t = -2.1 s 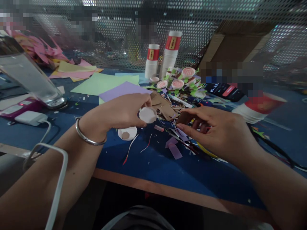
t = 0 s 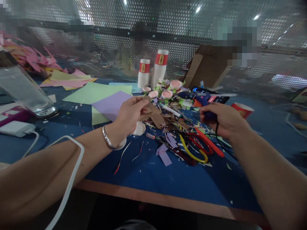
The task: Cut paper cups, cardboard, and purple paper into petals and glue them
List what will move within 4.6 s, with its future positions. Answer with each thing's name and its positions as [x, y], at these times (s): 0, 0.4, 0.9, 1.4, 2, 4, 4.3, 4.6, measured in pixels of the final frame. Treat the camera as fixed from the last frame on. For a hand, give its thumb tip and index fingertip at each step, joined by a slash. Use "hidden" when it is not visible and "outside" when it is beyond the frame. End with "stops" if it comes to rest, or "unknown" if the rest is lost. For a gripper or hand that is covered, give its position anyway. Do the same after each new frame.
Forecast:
brown cardboard disc: [147, 102] [153, 103] [153, 107] [153, 108] [155, 109] [156, 110] [157, 112] [158, 112]
blue hot glue gun: [204, 102] [215, 91] [204, 102] [198, 109] [196, 110] hidden [190, 116] [189, 118]
left hand: [149, 100]/[147, 101] [153, 105]/[153, 104] [156, 113]/[155, 102] [157, 113]/[157, 103] [159, 114]/[159, 104] [157, 114]/[157, 104] [158, 117]/[159, 106] [159, 117]/[159, 107]
right hand: [200, 107]/[205, 111] [210, 95]/[215, 100] [189, 113]/[199, 127] [184, 118]/[182, 120] [184, 120]/[196, 131] unknown

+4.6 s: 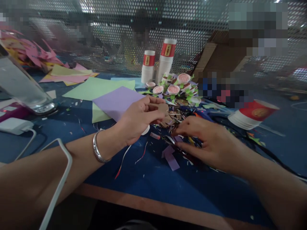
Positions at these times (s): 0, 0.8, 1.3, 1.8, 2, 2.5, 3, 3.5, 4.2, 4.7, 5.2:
brown cardboard disc: [164, 110] [164, 111] [165, 111] [165, 111] [165, 111] [165, 113] [171, 124] [174, 130] [175, 131] stops
purple paper petal: [172, 162] [172, 162] [172, 162] [172, 163] [172, 163] [181, 154] [185, 129] [182, 130] [180, 131] stops
left hand: [166, 115]/[165, 103] [166, 117]/[166, 104] [166, 118]/[166, 105] [167, 118]/[166, 105] [167, 118]/[166, 105] [167, 119]/[166, 107] [173, 131]/[171, 117] [179, 139]/[175, 123] [184, 137]/[173, 126] [181, 133]/[173, 127] [179, 132]/[176, 127]
right hand: [179, 140]/[174, 137] [173, 163]/[167, 159] [174, 164]/[167, 159] [175, 162]/[166, 157] [175, 163]/[166, 158] [176, 157]/[176, 159] [180, 123]/[188, 120] [176, 123]/[186, 123] [177, 126]/[185, 125] [176, 129]/[182, 121] [179, 128]/[182, 121]

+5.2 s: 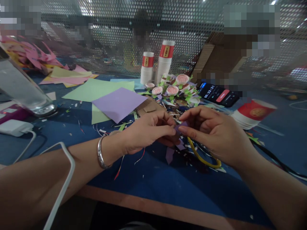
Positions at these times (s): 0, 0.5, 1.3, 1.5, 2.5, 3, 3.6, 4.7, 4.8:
brown cardboard disc: [173, 133] [174, 134] [174, 134] [174, 134] [172, 133] [170, 126] [175, 130] stops
purple paper petal: [178, 129] [180, 129] [181, 129] [181, 129] [178, 127] [176, 118] [182, 120] [178, 120] [179, 121]
left hand: [178, 132]/[175, 127] [178, 131]/[175, 130] [178, 132]/[175, 132] [180, 131]/[174, 132] [173, 130]/[173, 130] [173, 122]/[169, 122] [180, 127]/[172, 125] [176, 128]/[170, 129] [176, 128]/[171, 129]
right hand: [177, 128]/[180, 121] [178, 129]/[180, 122] [178, 129]/[179, 125] [177, 129]/[178, 125] [180, 124]/[182, 124] [182, 120]/[183, 118] [179, 127]/[181, 132] stops

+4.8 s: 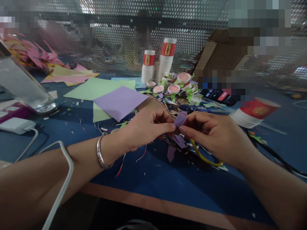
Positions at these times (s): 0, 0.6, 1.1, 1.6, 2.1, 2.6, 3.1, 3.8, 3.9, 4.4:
brown cardboard disc: [177, 129] [175, 126] [174, 122] [169, 111] [167, 106] [165, 102] [164, 101] [162, 99] stops
blue hot glue gun: hidden hidden [202, 113] [202, 113] [202, 113] [202, 113] [204, 112] [222, 87] [222, 86] [210, 98]
purple paper petal: [180, 119] [176, 114] [174, 110] [165, 100] [161, 97] [158, 93] [156, 93] [154, 92] stops
left hand: [177, 126]/[173, 127] [174, 123]/[169, 122] [170, 121]/[168, 117] [167, 110]/[161, 110] [164, 106]/[157, 106] [162, 103]/[155, 103] [161, 103]/[157, 103] stops
right hand: [179, 127]/[181, 131] [182, 124]/[181, 127] [180, 131]/[178, 134] [180, 141]/[175, 145] [200, 121]/[201, 122] [202, 115]/[210, 116] [201, 110]/[205, 117] [224, 105]/[227, 102] [220, 105]/[227, 106] [197, 120]/[214, 129]

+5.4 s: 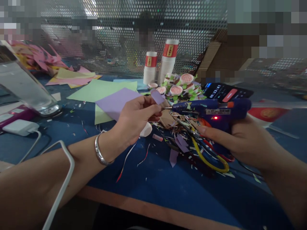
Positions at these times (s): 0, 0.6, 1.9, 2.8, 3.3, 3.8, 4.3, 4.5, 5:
brown cardboard disc: [164, 105] [164, 106] [164, 106] [164, 104] [167, 105] [167, 106] [169, 107] [165, 102] [157, 96]
blue hot glue gun: [217, 110] [215, 112] [214, 114] [219, 108] [206, 114] [202, 113] [197, 119] stops
purple paper petal: [157, 97] [158, 98] [158, 98] [157, 96] [161, 96] [161, 97] [162, 98] [158, 93] [149, 88]
left hand: [161, 106]/[158, 106] [162, 106]/[158, 107] [162, 107]/[158, 107] [162, 106]/[157, 107] [165, 106]/[162, 107] [165, 106]/[161, 107] [166, 108]/[162, 110] [162, 104]/[159, 105] [156, 98]/[151, 100]
right hand: [198, 126]/[192, 124] [196, 126]/[189, 125] [204, 128]/[203, 135] [199, 119]/[209, 125] [196, 122]/[208, 132] [196, 118]/[210, 131] [198, 122]/[211, 130] [198, 121]/[207, 126] [193, 124]/[196, 125]

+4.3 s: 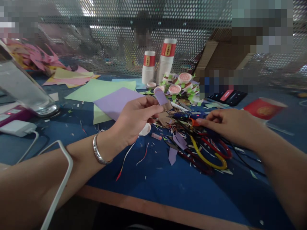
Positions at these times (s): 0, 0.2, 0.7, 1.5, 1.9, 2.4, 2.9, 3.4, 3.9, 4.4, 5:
brown cardboard disc: [167, 106] [163, 101] [155, 95] [141, 85] [140, 85] [160, 102] [169, 110] [169, 106] [169, 108] [169, 110] [166, 107]
purple paper petal: [161, 96] [157, 91] [148, 87] [131, 80] [131, 80] [154, 94] [162, 101] [160, 100] [160, 101] [162, 103] [157, 101]
small corrugated cardboard piece: hidden hidden hidden hidden [156, 102] [168, 118] [173, 115] [179, 111] [175, 113] [176, 113] [180, 107]
left hand: [164, 107]/[161, 109] [161, 102]/[157, 104] [154, 97]/[149, 99] [140, 89]/[136, 90] [140, 89]/[135, 90] [158, 104]/[152, 104] [167, 111]/[162, 111] [167, 109]/[160, 109] [167, 110]/[160, 111] [168, 113]/[163, 113] [165, 109]/[159, 111]
right hand: [196, 120]/[209, 128] [197, 120]/[205, 124] [192, 122]/[194, 123] [156, 109]/[152, 105] [156, 110]/[155, 107] [174, 120]/[176, 120] [176, 115]/[180, 117] [185, 113]/[189, 115] [180, 117]/[184, 117] [181, 114]/[186, 115] [186, 112]/[190, 112]

